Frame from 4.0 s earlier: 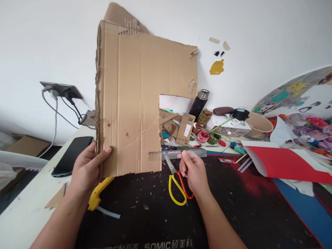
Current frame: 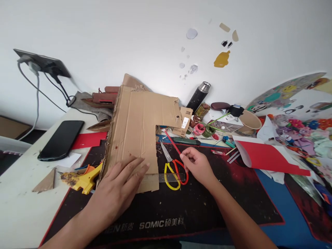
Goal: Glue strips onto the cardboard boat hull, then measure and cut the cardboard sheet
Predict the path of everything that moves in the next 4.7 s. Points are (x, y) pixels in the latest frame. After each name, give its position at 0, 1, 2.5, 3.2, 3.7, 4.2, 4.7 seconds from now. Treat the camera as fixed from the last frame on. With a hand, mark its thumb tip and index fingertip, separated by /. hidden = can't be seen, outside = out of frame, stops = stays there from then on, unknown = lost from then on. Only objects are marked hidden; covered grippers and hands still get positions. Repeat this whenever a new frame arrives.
red pencil: (175, 145) (177, 167) (184, 161) (189, 163) (193, 162) (178, 157) (191, 153)
yellow and red scissors: (172, 165) (172, 165) (172, 165) (172, 165) (172, 164) (170, 165) (185, 158)
left hand: (136, 178)/(149, 166) (150, 175)/(153, 173) (147, 180)/(149, 174) (148, 175)/(154, 171) (147, 177)/(154, 174) stops
right hand: (180, 155)/(182, 159) (165, 157)/(163, 166) (178, 153)/(174, 162) (182, 156)/(177, 166) (180, 160)/(176, 163) (174, 164)/(171, 162) (190, 157)/(187, 159)

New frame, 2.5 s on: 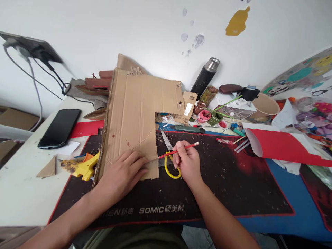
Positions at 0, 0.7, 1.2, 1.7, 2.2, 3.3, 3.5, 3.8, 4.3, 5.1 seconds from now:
red pencil: (177, 151) (182, 154) (188, 153) (177, 147) (193, 142) (174, 156) (174, 156) (175, 155) stops
yellow and red scissors: (171, 154) (171, 154) (172, 153) (172, 154) (187, 146) (197, 141) stops
right hand: (178, 141)/(174, 151) (183, 145)/(178, 155) (181, 149)/(177, 152) (175, 153)/(173, 151) (193, 146)/(190, 147) (166, 163)/(167, 159) (166, 162)/(168, 159) (166, 161)/(168, 158) (168, 158)/(168, 157) (169, 157)/(169, 157)

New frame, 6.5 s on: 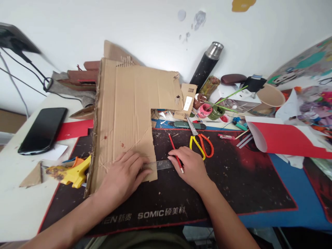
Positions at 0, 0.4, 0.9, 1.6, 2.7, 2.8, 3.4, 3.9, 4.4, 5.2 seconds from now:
red pencil: (176, 153) (176, 152) (176, 153) (176, 152) (190, 167) (183, 174) (172, 180) (170, 178) stops
left hand: (150, 169)/(148, 165) (150, 169)/(148, 165) (151, 169)/(147, 165) (148, 169)/(147, 165) (144, 165)/(147, 167) stops
right hand: (169, 156)/(168, 156) (169, 156)/(168, 156) (170, 156)/(168, 156) (170, 155)/(168, 156) (197, 155)/(187, 171) (187, 160)/(175, 174) (167, 171)/(161, 181) (165, 171)/(159, 180) stops

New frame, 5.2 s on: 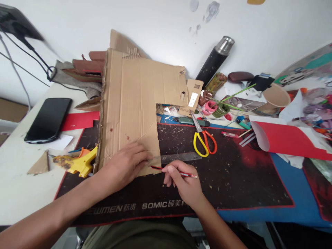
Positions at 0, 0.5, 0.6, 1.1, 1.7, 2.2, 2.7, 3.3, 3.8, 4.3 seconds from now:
red pencil: (173, 172) (174, 172) (174, 172) (174, 172) (174, 173) (174, 172) (174, 172) (174, 173) (177, 170) (181, 158)
right hand: (168, 165)/(162, 173) (168, 165)/(162, 175) (168, 165)/(162, 174) (168, 165)/(162, 175) (168, 165)/(162, 175) (168, 165)/(162, 175) (168, 165)/(162, 175) (169, 165)/(162, 176) (175, 161)/(168, 171) (181, 148)/(175, 158)

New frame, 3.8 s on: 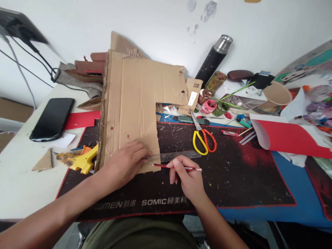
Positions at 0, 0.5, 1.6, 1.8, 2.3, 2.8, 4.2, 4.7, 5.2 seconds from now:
metal ruler: (171, 156) (169, 158) (169, 159) (169, 158) (169, 158) hidden (165, 167) (212, 151) (215, 145)
red pencil: (176, 167) (180, 156) (181, 156) (181, 156) (183, 155) (178, 160) (159, 131) (184, 134) (180, 152)
left hand: (146, 157)/(151, 158) (145, 157)/(147, 160) (150, 162)/(150, 157) (155, 168)/(153, 156) (154, 168)/(153, 151) (152, 158)/(163, 147) (146, 135)/(145, 137) (171, 132)/(169, 135) (155, 134)/(157, 128)
right hand: (174, 158)/(167, 168) (180, 146)/(174, 156) (180, 146)/(174, 156) (180, 147)/(173, 156) (182, 144)/(174, 155) (163, 152)/(161, 160) (168, 166)/(171, 162) (214, 150)/(215, 153) (216, 146)/(215, 145)

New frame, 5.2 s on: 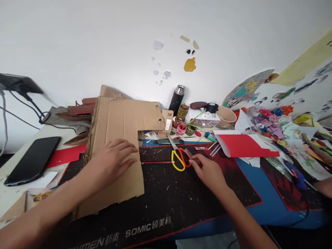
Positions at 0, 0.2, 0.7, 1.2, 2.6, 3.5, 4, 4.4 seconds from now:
large notched cardboard sheet: (119, 144) (119, 144) (119, 144) (118, 144) (120, 144) (118, 146) (117, 143) (112, 130)
metal ruler: (190, 160) hidden hidden hidden (200, 164) (202, 168) stops
yellow and red scissors: (178, 152) (178, 152) (177, 152) (179, 155) (176, 159) (177, 156) (181, 161) (175, 165)
left hand: (136, 157)/(138, 152) (100, 145)/(99, 140) (84, 166)/(82, 162) (103, 157)/(97, 141) (100, 155)/(104, 149) (100, 157)/(104, 154) (102, 152)/(101, 144) (87, 143)/(83, 139)
right hand: (191, 160)/(192, 160) (182, 163)/(182, 157) (183, 163)/(180, 157) (184, 166)/(182, 163) (187, 160)/(187, 158) (176, 165)/(177, 163) (179, 163)/(180, 166) (174, 177)/(173, 174)

